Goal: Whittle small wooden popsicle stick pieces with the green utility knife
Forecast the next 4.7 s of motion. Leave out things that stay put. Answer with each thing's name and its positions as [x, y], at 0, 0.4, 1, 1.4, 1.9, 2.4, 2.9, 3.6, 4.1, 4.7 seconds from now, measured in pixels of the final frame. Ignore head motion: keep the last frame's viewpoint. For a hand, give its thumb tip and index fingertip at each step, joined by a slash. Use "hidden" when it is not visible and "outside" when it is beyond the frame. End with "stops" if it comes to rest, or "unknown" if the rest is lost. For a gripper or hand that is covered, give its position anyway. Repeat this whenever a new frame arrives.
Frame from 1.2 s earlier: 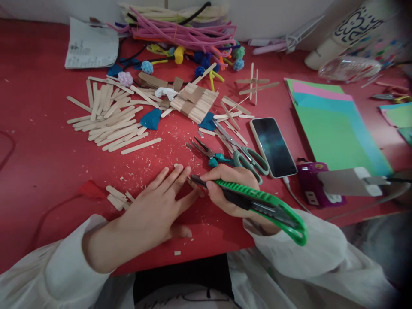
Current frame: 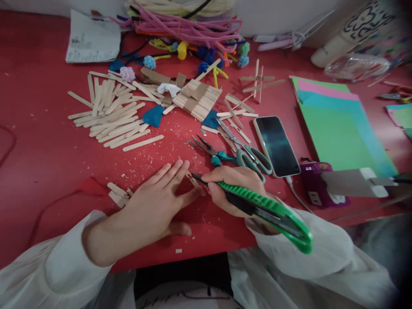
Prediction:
green utility knife: [257, 207] [251, 206] [254, 202] [259, 213] [254, 218] [257, 186] [266, 195] [268, 201] [260, 207] [252, 213]
left hand: [190, 229]/[198, 189] [190, 229]/[193, 194] [190, 229]/[200, 187] [191, 229]/[199, 188] [192, 228]/[195, 192] [191, 229]/[201, 186] [190, 224]/[201, 183] [174, 182]/[176, 184] [176, 183]/[182, 182] [173, 182]/[184, 184]
right hand: [211, 183]/[206, 187] [210, 185]/[205, 189] [210, 180]/[206, 186] [214, 187]/[208, 192] [211, 191]/[207, 197] [210, 174]/[209, 180] [217, 176]/[214, 179] [217, 178]/[214, 181] [212, 183]/[207, 185] [210, 187]/[204, 190]

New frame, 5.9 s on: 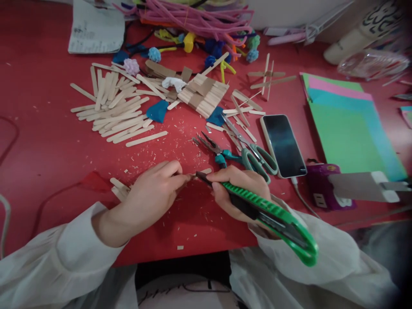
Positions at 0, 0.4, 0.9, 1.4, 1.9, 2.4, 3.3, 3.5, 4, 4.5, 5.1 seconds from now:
green utility knife: [261, 212] [260, 218] [262, 202] [270, 201] [255, 226] [276, 188] [259, 227] [257, 239] [273, 206] [266, 213] [260, 231]
notched wooden popsicle stick: [198, 174] [199, 175] [196, 176] [195, 176] [200, 175] [195, 176] [200, 180] [201, 180] [196, 181] stops
left hand: [175, 179]/[185, 185] [173, 178]/[188, 181] [182, 177]/[184, 185] [181, 176]/[186, 183] [179, 179]/[186, 185] [186, 179]/[187, 176] [180, 177]/[189, 182] [182, 177]/[188, 183] [177, 177]/[189, 182] [178, 175]/[191, 181] [181, 177]/[190, 182]
right hand: [215, 183]/[209, 185] [214, 189]/[209, 193] [213, 179]/[211, 181] [219, 179]/[215, 179] [215, 192]/[206, 201] [223, 173]/[218, 171] [216, 195]/[206, 202] [211, 200]/[204, 207] [218, 184]/[213, 185] [217, 193]/[212, 196] [213, 199]/[208, 208]

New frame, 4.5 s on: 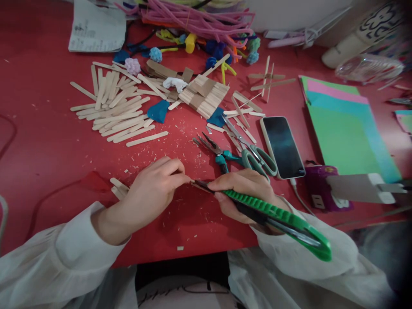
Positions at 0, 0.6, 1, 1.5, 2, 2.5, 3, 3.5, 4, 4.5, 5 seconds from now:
green utility knife: [267, 214] [261, 232] [263, 216] [268, 221] [252, 246] [262, 210] [276, 187] [272, 192] [288, 192] [278, 205] [271, 215]
notched wooden popsicle stick: [195, 183] [198, 184] [195, 182] [196, 185] [197, 184] [193, 181] [198, 179] [194, 169] [197, 172] [194, 156] [196, 156]
left hand: [179, 176]/[192, 182] [182, 178]/[191, 183] [179, 175]/[188, 181] [179, 176]/[187, 183] [181, 178]/[186, 184] [182, 176]/[187, 183] [182, 175]/[186, 179] [190, 180]/[185, 177] [182, 174]/[175, 177] [184, 167]/[183, 166] [184, 171]/[184, 173]
right hand: [218, 194]/[213, 196] [214, 199]/[209, 209] [215, 190]/[209, 192] [219, 191]/[213, 194] [211, 204]/[207, 214] [213, 185]/[211, 186] [224, 170]/[223, 170] [222, 172]/[220, 172] [235, 168]/[232, 165] [228, 184]/[229, 173] [225, 186]/[226, 180]

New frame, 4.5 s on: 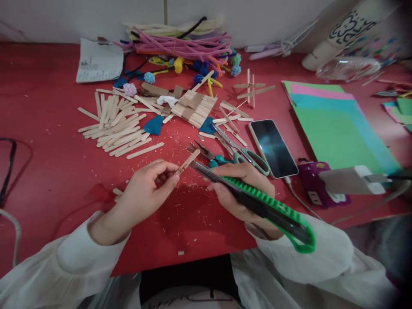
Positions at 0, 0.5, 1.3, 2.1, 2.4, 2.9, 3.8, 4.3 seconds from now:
green utility knife: [259, 201] [253, 210] [238, 217] [196, 182] [196, 182] [196, 182] [196, 182] hidden
notched wooden popsicle stick: [187, 163] [189, 163] [186, 158] [174, 154] [183, 158] [192, 74] [184, 38] hidden
left hand: [178, 174]/[179, 173] [179, 178]/[179, 179] [184, 174]/[181, 176] [169, 162]/[169, 177] [183, 157]/[174, 172] [183, 81]/[177, 97] [195, 47]/[190, 65] unknown
right hand: [216, 186]/[214, 176] [213, 188]/[209, 181] [207, 191]/[203, 186] [209, 170]/[191, 154] [194, 152]/[189, 148] [220, 47]/[213, 74] [217, 68]/[204, 55] unknown

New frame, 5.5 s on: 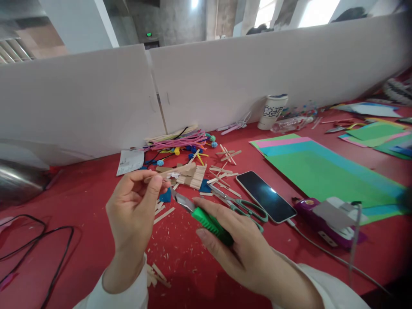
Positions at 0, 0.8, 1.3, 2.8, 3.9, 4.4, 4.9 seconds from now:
green utility knife: [209, 223] [215, 211] [210, 217] [205, 210] [206, 231] [205, 229] [210, 240]
notched wooden popsicle stick: [164, 178] [185, 171] [183, 169] [179, 178] [179, 205] [181, 201] [177, 199]
left hand: [161, 175]/[159, 175] [175, 181]/[171, 183] [176, 186]/[176, 184] [174, 190]/[179, 194] [171, 214]/[174, 221] stops
right hand: [204, 231]/[193, 203] [209, 217]/[198, 194] [205, 224]/[195, 197] [203, 221]/[194, 208] [208, 233]/[198, 212] [205, 233]/[195, 214] [196, 225]/[209, 249]

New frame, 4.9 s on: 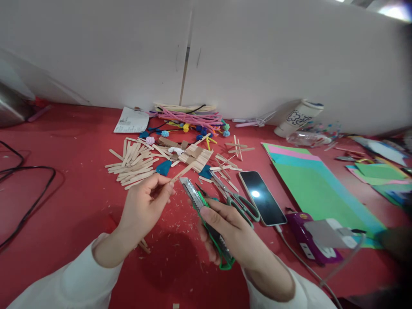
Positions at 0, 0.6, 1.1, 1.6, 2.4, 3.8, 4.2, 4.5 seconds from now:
green utility knife: [207, 223] [207, 229] [204, 226] [204, 225] [200, 210] [205, 224] [210, 217] [203, 214]
right hand: [199, 205]/[202, 231] [200, 206]/[200, 231] [195, 208]/[202, 231] [196, 210]/[201, 235] [196, 214]/[198, 225] [196, 207]/[203, 229] [201, 204]/[207, 224] [196, 215]/[191, 201]

